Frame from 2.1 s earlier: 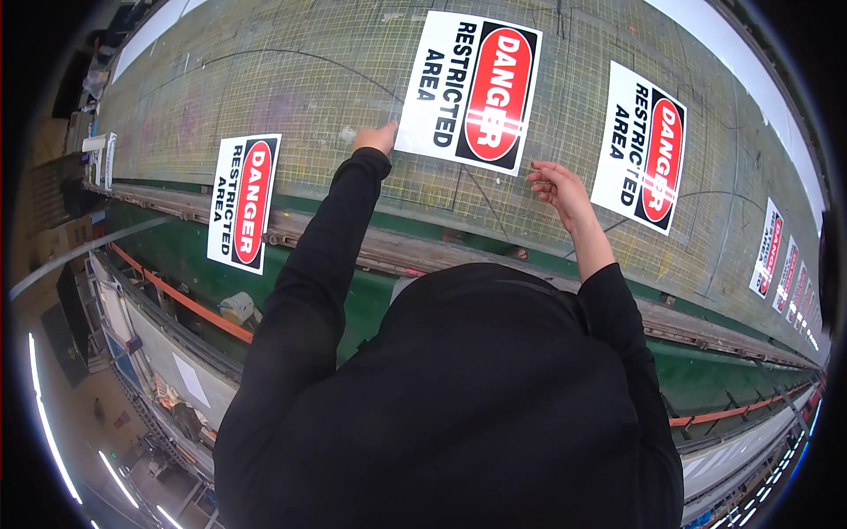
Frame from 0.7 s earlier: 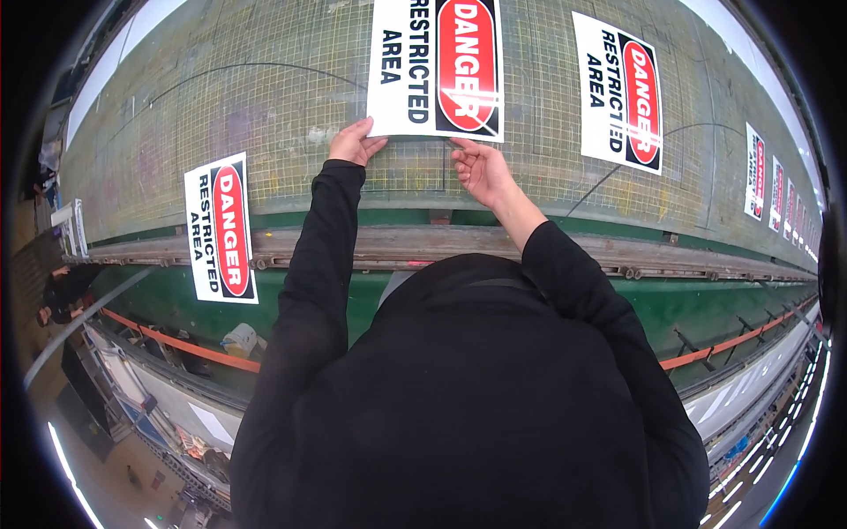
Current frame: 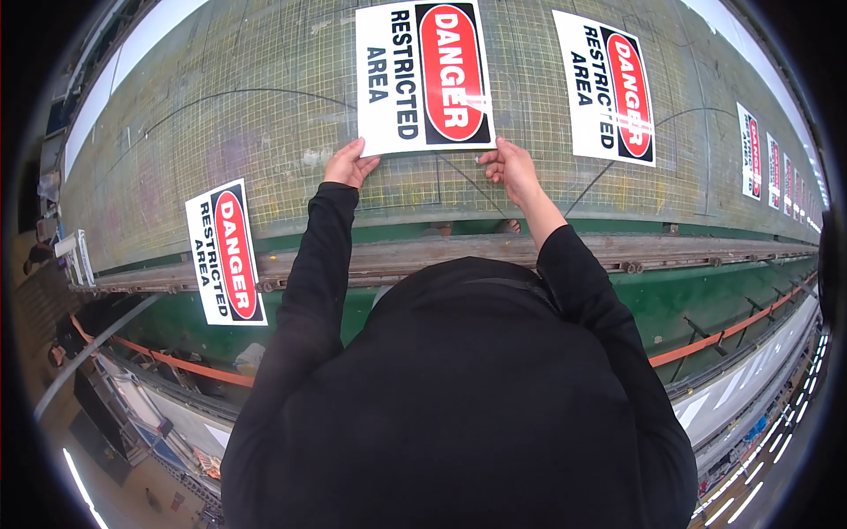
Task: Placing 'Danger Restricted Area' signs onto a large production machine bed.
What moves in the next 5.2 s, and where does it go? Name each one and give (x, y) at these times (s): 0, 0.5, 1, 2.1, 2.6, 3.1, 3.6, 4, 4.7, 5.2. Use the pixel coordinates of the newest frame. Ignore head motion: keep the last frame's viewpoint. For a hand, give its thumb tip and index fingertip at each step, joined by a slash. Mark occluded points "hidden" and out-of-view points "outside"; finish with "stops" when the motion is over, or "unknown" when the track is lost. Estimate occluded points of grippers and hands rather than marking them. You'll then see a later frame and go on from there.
white Danger Restricted Area sign: (425, 75) (424, 72) (423, 70) (378, 236) stops
left hand: (361, 141)/(368, 138) (360, 141)/(367, 139) (350, 137)/(358, 135) (375, 244)/(366, 230) (557, 125)/(544, 140) (557, 122)/(542, 141) (565, 123)/(538, 141) (561, 123)/(540, 145) (556, 124)/(541, 146) (563, 122)/(538, 138)
right hand: (503, 141)/(489, 149) (500, 129)/(490, 140) (502, 122)/(490, 135) (647, 232)/(634, 235) (675, 201)/(666, 194) (670, 167)/(660, 162) (661, 172)/(652, 167) stops

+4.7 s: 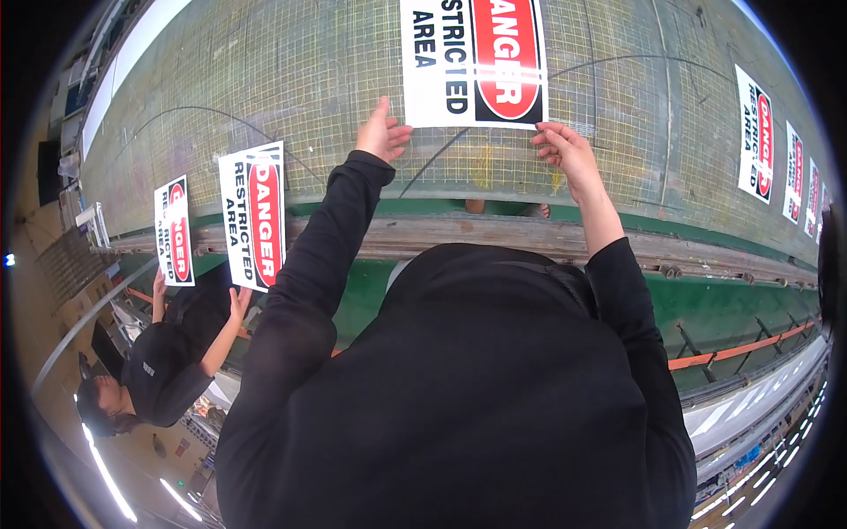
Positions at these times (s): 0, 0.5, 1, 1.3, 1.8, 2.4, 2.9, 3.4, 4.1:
left hand: (390, 98)/(401, 121) (390, 95)/(393, 114) (397, 90)/(394, 115) (398, 91)/(395, 117) (406, 100)/(401, 115) (406, 111)/(409, 111) (401, 113)/(406, 108) (405, 113)/(407, 110) (392, 105)/(395, 101)
right hand: (551, 134)/(540, 128) (562, 137)/(550, 130) (561, 135)/(549, 128) (560, 134)/(547, 127) (442, 141)/(431, 139) (473, 131)/(461, 127) (553, 134)/(539, 130) (554, 117)/(540, 123) (563, 109)/(547, 119)

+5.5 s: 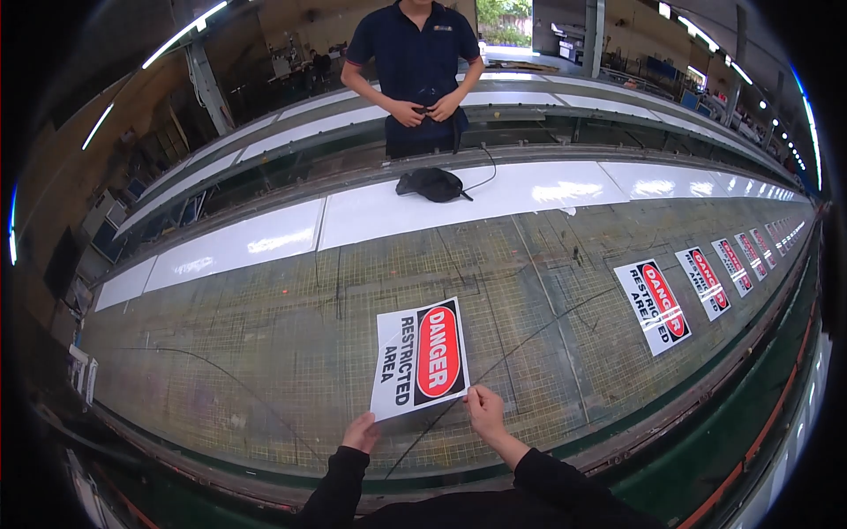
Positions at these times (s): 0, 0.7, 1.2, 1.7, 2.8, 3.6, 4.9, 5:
white Danger Restricted Area sign: (421, 356) (366, 457) (381, 485) stops
left hand: (371, 418)/(376, 414) (311, 509)/(319, 503) (329, 501)/(311, 504) (548, 369)/(540, 366) (629, 349)/(612, 358) (642, 348)/(627, 359) (625, 360)/(616, 368) (628, 360)/(618, 367)
right hand: (474, 389)/(470, 401) (471, 495)/(469, 496) (640, 483)/(635, 491) (678, 438)/(675, 436) (727, 349)/(725, 351) (687, 329)/(684, 329) (680, 330)/(674, 333) (687, 328)/(681, 329)

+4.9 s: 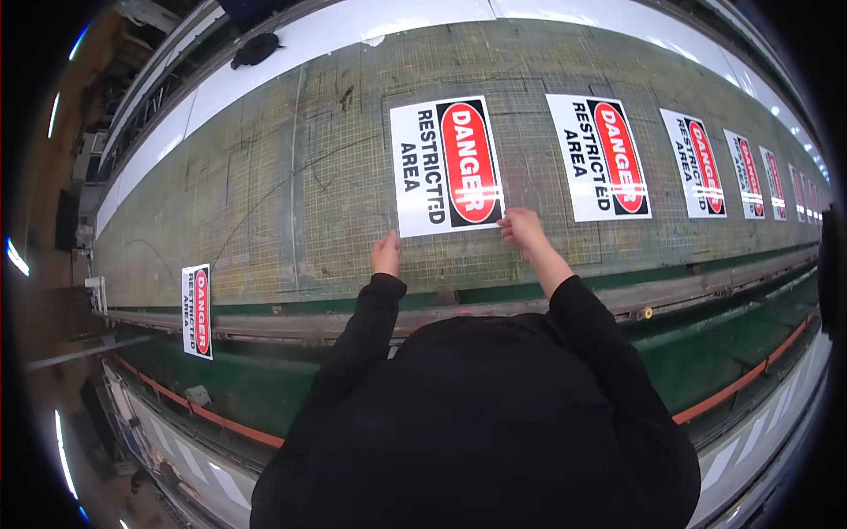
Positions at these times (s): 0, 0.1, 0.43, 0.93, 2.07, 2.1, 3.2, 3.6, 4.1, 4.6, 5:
right hand: (504, 216)/(501, 216) (522, 216)/(518, 214) (519, 216)/(515, 220) (518, 219)/(515, 221) (511, 218)/(510, 222) (511, 218)/(511, 223) (512, 218)/(506, 220) (512, 217)/(506, 218) stops

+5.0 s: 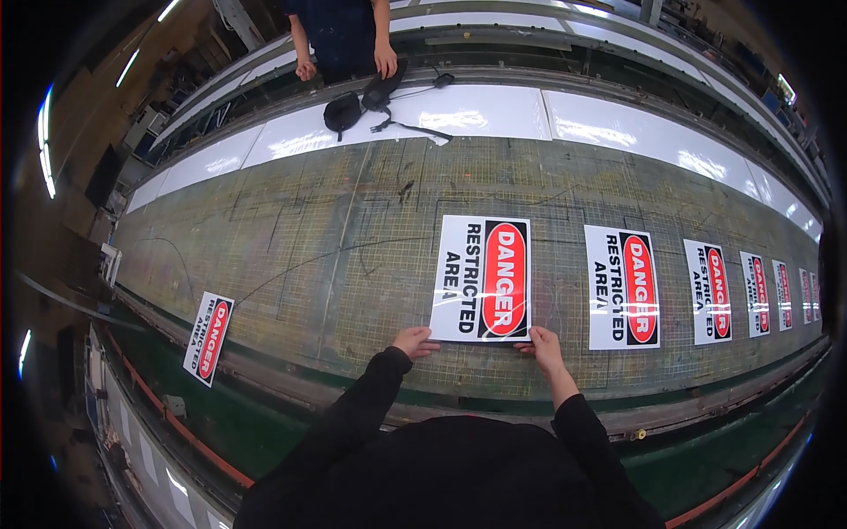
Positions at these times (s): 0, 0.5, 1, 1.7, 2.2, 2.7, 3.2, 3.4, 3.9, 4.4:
white Danger Restricted Area sign: (483, 278) (484, 275) (484, 274) (483, 267) (481, 267) (469, 268) (377, 346) (374, 365) (361, 370) (361, 370)
left hand: (430, 330)/(434, 331) (428, 329)/(432, 329) (424, 325)/(429, 325) (420, 315)/(427, 314) (416, 316)/(424, 313) (395, 333)/(403, 325) (310, 400)/(318, 392) (310, 416)/(319, 411) (404, 370)/(402, 358) (571, 320)/(566, 327)
right hand: (533, 328)/(523, 333) (531, 322)/(522, 326) (533, 328)/(525, 333) (538, 318)/(531, 327) (537, 310)/(529, 318) (531, 333)/(520, 341) (450, 400)/(446, 401) (457, 408)/(455, 410) (572, 427)/(566, 432) (673, 430)/(668, 429)

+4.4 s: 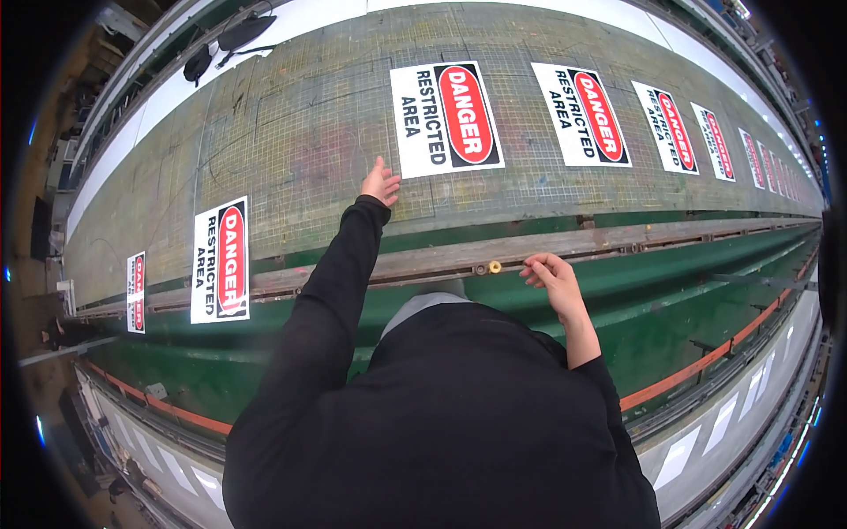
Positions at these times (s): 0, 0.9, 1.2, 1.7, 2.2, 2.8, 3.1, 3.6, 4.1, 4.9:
left hand: (380, 159)/(391, 172) (403, 184)/(399, 174) (404, 183)/(400, 177) (403, 184)/(403, 178) (403, 180)/(406, 173) (400, 181)/(400, 171) (400, 180)/(400, 170) (400, 180)/(388, 177) (408, 170)/(423, 172) (397, 175)/(403, 176)
right hand: (535, 263)/(529, 263) (521, 179)/(520, 174) (512, 174)/(514, 169) (511, 170)/(508, 167) (512, 173)/(506, 167) (501, 173)/(504, 162) (467, 177)/(468, 165) (465, 171)/(461, 167) (489, 182)/(488, 179) (505, 152)/(496, 156)

